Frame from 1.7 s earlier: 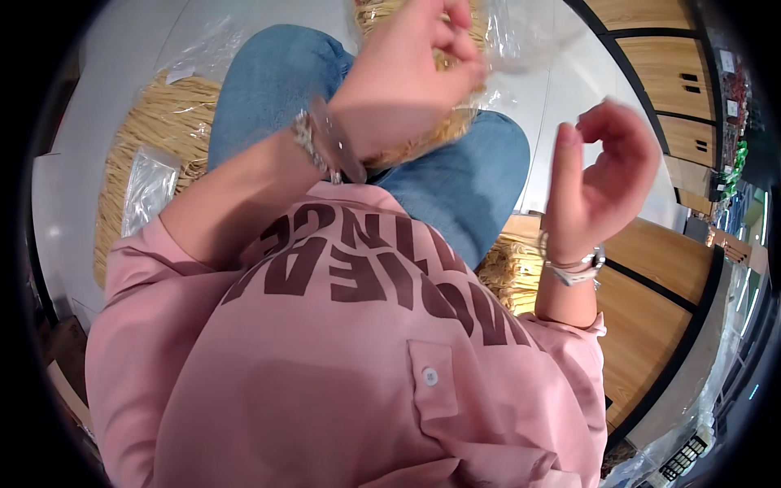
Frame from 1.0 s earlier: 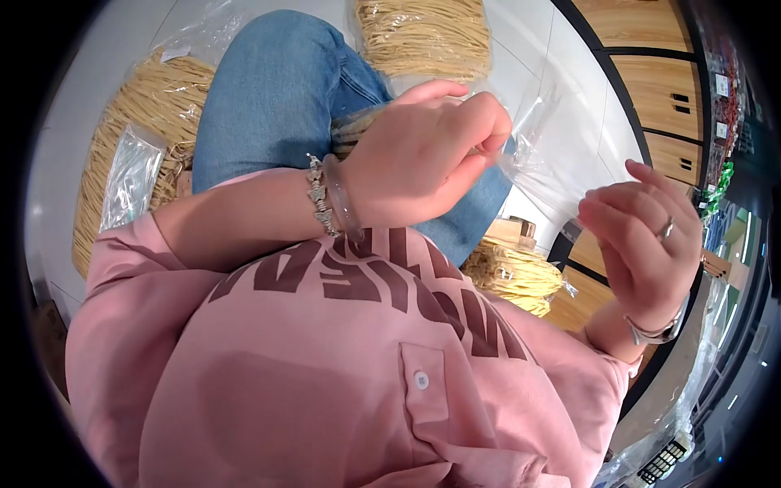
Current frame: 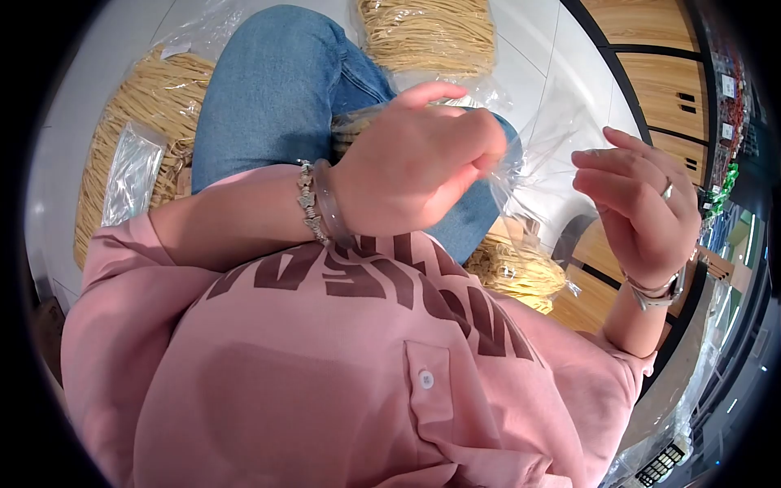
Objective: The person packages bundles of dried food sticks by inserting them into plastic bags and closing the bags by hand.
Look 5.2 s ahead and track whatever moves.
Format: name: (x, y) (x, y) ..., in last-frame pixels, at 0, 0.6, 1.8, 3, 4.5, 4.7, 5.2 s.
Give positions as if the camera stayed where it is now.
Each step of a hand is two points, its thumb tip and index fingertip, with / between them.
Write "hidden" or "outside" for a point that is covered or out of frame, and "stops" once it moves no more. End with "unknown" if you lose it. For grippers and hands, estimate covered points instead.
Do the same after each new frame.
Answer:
clear plastic bag of dried tofu sticks: (364, 123) (346, 122) (366, 130) (402, 117) (493, 128) (487, 106) (403, 130)
left hand: (462, 167)/(474, 168) (443, 151)/(456, 161) (464, 162)/(471, 173) (494, 81)/(545, 75) (436, 115)/(496, 82) (390, 51)/(471, 43) (265, 92)/(355, 81)
right hand: (593, 184)/(594, 178) (678, 162)/(667, 153) (576, 213)/(569, 233) (522, 86)/(501, 80) (640, 228)/(647, 212) (643, 222)/(654, 203) (573, 233)/(580, 202)

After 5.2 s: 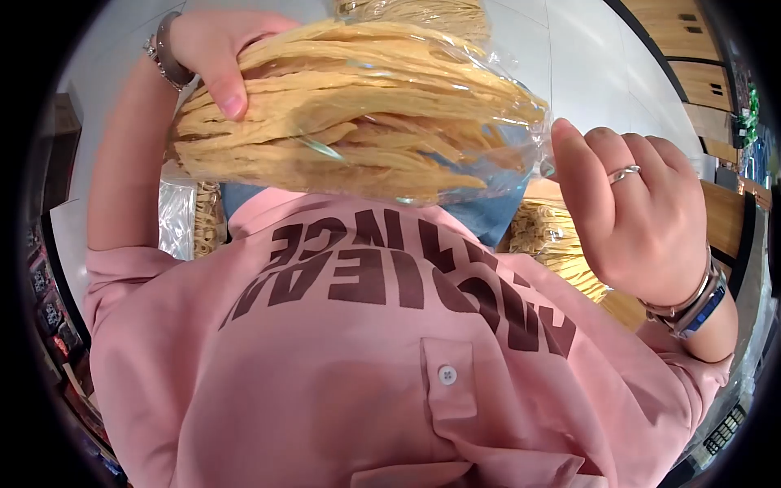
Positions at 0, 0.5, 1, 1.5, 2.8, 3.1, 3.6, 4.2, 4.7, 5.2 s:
clear plastic bag of dried tofu sticks: (354, 112) (352, 147) (326, 122) (293, 128) (380, 146) (311, 201) (323, 224) (321, 223) (264, 173) (351, 208)
left hand: (226, 122)/(323, 82) (236, 145)/(334, 112) (236, 143)/(309, 90) (260, 154)/(256, 110) (358, 177)/(390, 106) (348, 179)/(394, 116) (382, 244)/(417, 208) (388, 241)/(411, 206) (423, 228)/(433, 174) (464, 211)/(441, 199)
right hand: (583, 173)/(572, 132) (547, 226)/(560, 195) (488, 165)/(497, 210) (407, 132)/(415, 152) (435, 130)/(453, 160) (429, 161)/(439, 159) (460, 209)/(472, 197) (458, 208)/(457, 196) (459, 187)/(480, 216) (463, 194)/(501, 222)

